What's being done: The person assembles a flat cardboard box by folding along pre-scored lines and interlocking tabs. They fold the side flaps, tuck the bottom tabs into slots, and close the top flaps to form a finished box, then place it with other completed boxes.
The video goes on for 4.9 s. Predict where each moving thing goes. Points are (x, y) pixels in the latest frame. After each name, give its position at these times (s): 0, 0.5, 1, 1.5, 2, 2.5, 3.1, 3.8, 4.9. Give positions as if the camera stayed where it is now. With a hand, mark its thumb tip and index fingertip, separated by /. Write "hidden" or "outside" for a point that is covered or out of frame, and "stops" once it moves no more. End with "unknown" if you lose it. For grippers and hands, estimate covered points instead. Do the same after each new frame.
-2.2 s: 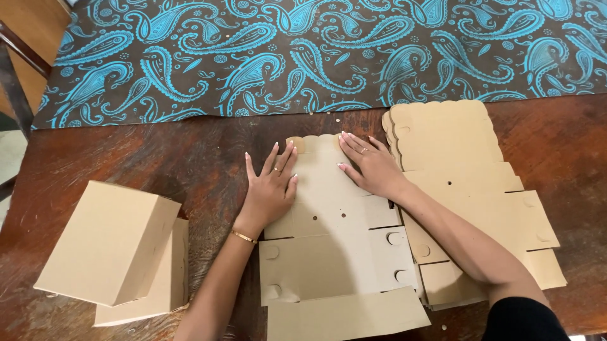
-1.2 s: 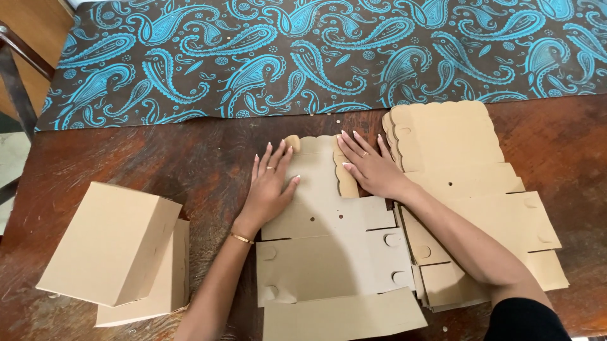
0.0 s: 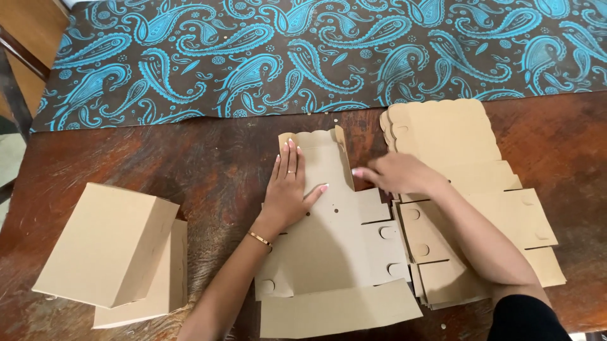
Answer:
brown cardboard box blank with scalloped lid: (325, 232) (326, 231) (324, 232) (325, 230) (329, 213) (327, 215) stops
left hand: (326, 188)/(301, 150) (326, 186)/(301, 150) (325, 186)/(303, 151) (289, 160)/(279, 134) (272, 166)/(284, 156) (302, 173)/(287, 138) (325, 194)/(303, 147) stops
right hand: (355, 170)/(373, 179) (352, 206)/(353, 181) (328, 217)/(330, 133) (326, 213)/(331, 138) (329, 191)/(340, 133) (327, 190)/(337, 134) (326, 195)/(323, 154) (376, 226)/(340, 171) (367, 215)/(375, 201)

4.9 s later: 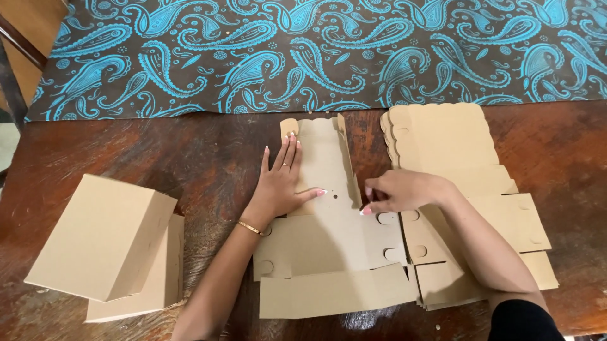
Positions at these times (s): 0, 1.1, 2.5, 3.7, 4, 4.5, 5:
brown cardboard box blank with scalloped lid: (322, 215) (315, 216) (321, 175) stops
left hand: (325, 194)/(301, 145) (321, 191)/(303, 144) (299, 182)/(291, 149) (329, 215)/(315, 156) (327, 206)/(314, 156) (322, 194)/(315, 156) (283, 199)/(300, 160)
right hand: (366, 213)/(374, 201) (333, 248)/(318, 217) (326, 184)/(327, 151) (326, 198)/(327, 157) (330, 199)/(326, 164) (357, 238)/(336, 170) (343, 236)/(331, 167)

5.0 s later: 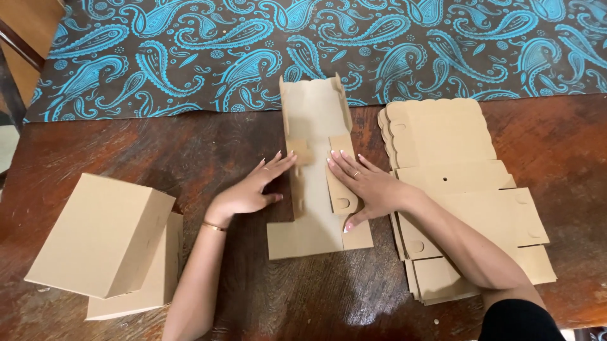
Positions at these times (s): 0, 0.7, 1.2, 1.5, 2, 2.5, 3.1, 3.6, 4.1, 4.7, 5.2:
brown cardboard box blank with scalloped lid: (319, 169) (322, 160) (321, 163) (317, 193) (323, 213) (320, 217) (320, 222) (320, 224) (324, 224) (328, 196) (325, 184)
left hand: (281, 198)/(298, 159) (326, 218)/(309, 160) (328, 219)/(314, 163) (325, 262)/(311, 192) (293, 152)/(275, 138) (282, 150)/(270, 122) (280, 156)/(275, 119) (282, 153)/(285, 126) (289, 155)/(284, 138) (329, 134)/(323, 103) (315, 110)/(312, 85)
right hand: (342, 234)/(329, 165) (337, 225)/(327, 158) (326, 205)/(322, 160) (340, 163)/(341, 152) (352, 150)/(354, 132) (356, 147)/(359, 116) (357, 147)/(357, 113) (356, 149)/(356, 116) (361, 147)/(356, 129) (352, 118)/(336, 92) (352, 107)/(361, 107)

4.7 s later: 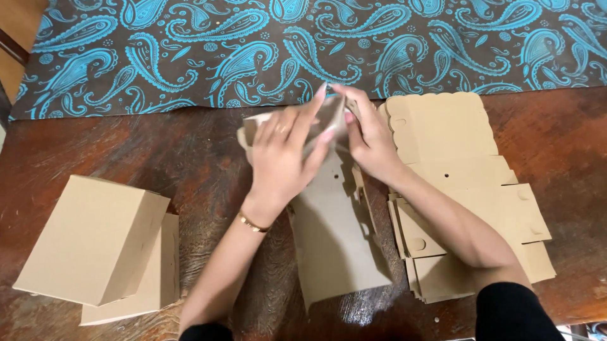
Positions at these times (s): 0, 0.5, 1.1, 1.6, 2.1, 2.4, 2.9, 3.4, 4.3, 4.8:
brown cardboard box blank with scalloped lid: (326, 194) (324, 183) (321, 180) (315, 175) (311, 173) (313, 171) (331, 153) (332, 162) (349, 183) (347, 183)
left hand: (327, 130)/(321, 97) (312, 105)/(309, 79) (333, 115)/(324, 90) (324, 111)/(319, 90) (342, 125)/(338, 92) (344, 130)/(344, 91) (257, 82)/(250, 68) (270, 91)/(264, 101) (313, 113)/(305, 127) (325, 126)/(311, 139)
right hand: (352, 113)/(335, 86) (352, 101)/(361, 102) (351, 110)/(359, 110) (352, 109)/(348, 105) (346, 117)/(349, 79) (349, 117)/(354, 80) (394, 74)/(388, 46) (390, 84)/(382, 63) (344, 112)/(337, 134) (337, 121)/(336, 143)

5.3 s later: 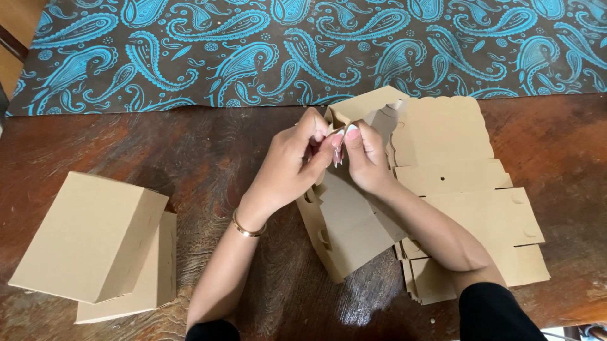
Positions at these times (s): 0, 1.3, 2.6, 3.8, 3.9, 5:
brown cardboard box blank with scalloped lid: (349, 185) (350, 181) (295, 130) (306, 144) (306, 144) (301, 132)
left hand: (335, 139)/(322, 145) (343, 135)/(317, 135) (227, 80)/(189, 77) (281, 99)/(288, 94) (281, 98)/(288, 94) (328, 118)/(321, 100)
right hand: (354, 129)/(337, 149) (343, 128)/(346, 128) (320, 134)/(316, 114) (333, 122)/(345, 109) (339, 113)/(347, 113) (346, 117)/(364, 135)

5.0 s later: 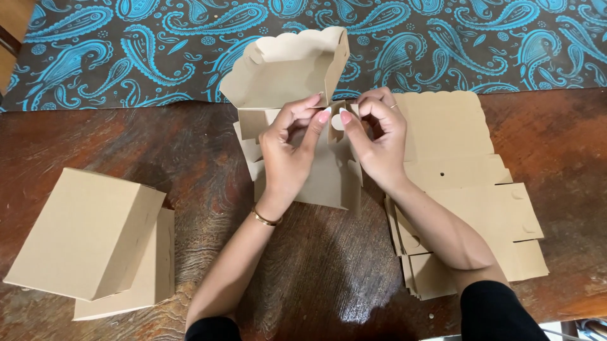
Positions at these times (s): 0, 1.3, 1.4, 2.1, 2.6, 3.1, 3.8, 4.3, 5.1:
brown cardboard box blank with scalloped lid: (299, 128) (287, 127) (287, 126) (311, 111) (347, 87) (346, 93) (333, 114) (339, 119) (354, 127)
left hand: (326, 114)/(319, 96) (321, 118)/(315, 91) (323, 118)/(316, 91) (352, 133)/(343, 93) (275, 96)/(262, 67) (269, 96)/(285, 87) (295, 104)/(296, 116) (310, 109)/(305, 123) (320, 116)/(314, 134)
right hand: (344, 112)/(362, 131) (355, 113)/(326, 94) (354, 114)/(327, 95) (366, 96)/(360, 89) (407, 62)/(405, 71) (403, 62)/(395, 71) (361, 89)/(347, 108) (335, 114)/(332, 127) (338, 115)/(330, 134)

